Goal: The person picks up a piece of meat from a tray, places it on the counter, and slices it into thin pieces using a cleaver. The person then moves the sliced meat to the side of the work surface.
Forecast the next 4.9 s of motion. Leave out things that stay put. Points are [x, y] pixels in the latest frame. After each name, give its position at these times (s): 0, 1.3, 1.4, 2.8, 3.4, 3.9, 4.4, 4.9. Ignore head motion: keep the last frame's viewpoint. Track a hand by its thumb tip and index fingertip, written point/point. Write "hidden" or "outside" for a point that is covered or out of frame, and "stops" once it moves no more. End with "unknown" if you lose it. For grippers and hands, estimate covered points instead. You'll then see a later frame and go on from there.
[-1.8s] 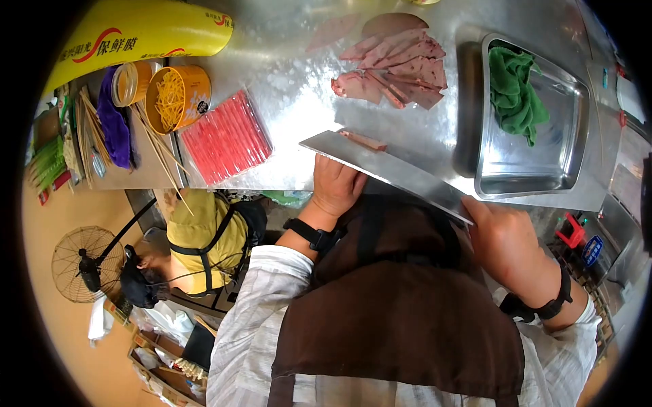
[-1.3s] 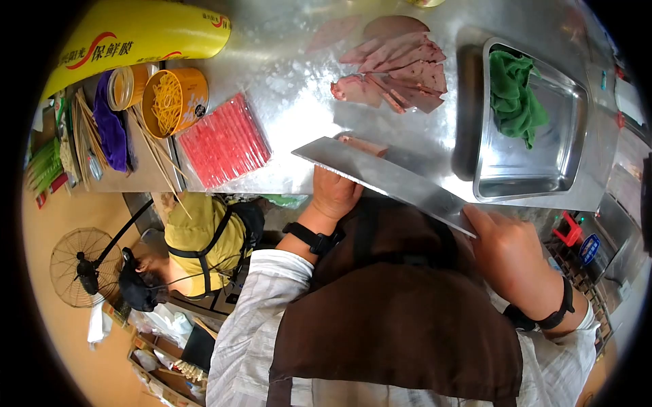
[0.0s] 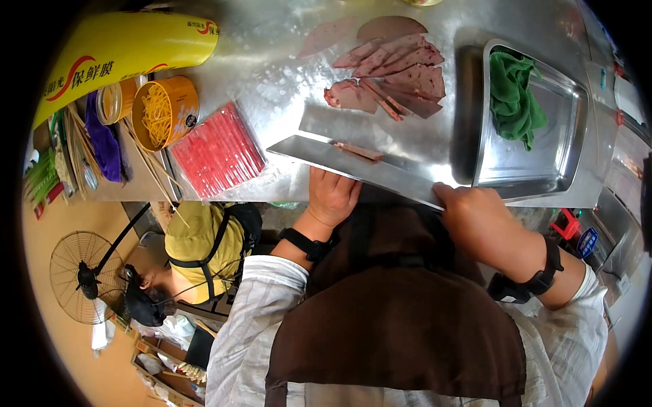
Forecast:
steel cleaver: [357, 168] [341, 152] [345, 128] [364, 175] [355, 124] [377, 188] [374, 183] [359, 174]
right hand: [453, 211]/[450, 203] [425, 189]/[423, 187] [417, 180]/[417, 179] [460, 216]/[456, 210] [424, 180]/[422, 172] [468, 234]/[468, 228] [465, 229]/[464, 223] [449, 215]/[447, 208]

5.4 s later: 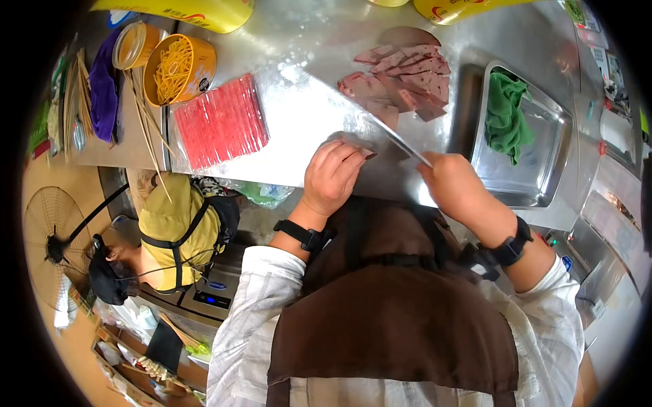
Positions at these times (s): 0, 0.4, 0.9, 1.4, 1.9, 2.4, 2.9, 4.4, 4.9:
steel cleaver: [369, 115] [377, 170] [377, 173] [365, 164] [382, 129] [399, 172] [387, 184] [366, 136] [420, 131]
small chunk of meat: [357, 147] [356, 147] [355, 147] [355, 147] [359, 152] [355, 152] [350, 152] [351, 152] [354, 161]
left hand: [359, 159]/[364, 149] [352, 165]/[355, 156] [351, 166]/[360, 157] [349, 166]/[355, 157] [357, 162]/[361, 156] [351, 165]/[356, 161] [346, 163]/[350, 155] [349, 162]/[353, 155] [348, 169]/[349, 161]
right hand: [422, 169]/[424, 169] [457, 220]/[456, 215] [456, 221]/[456, 216] [444, 212]/[443, 205] [419, 186]/[423, 187] [449, 222]/[450, 218] [444, 233]/[446, 230] [413, 191]/[418, 192] [452, 202]/[457, 206]

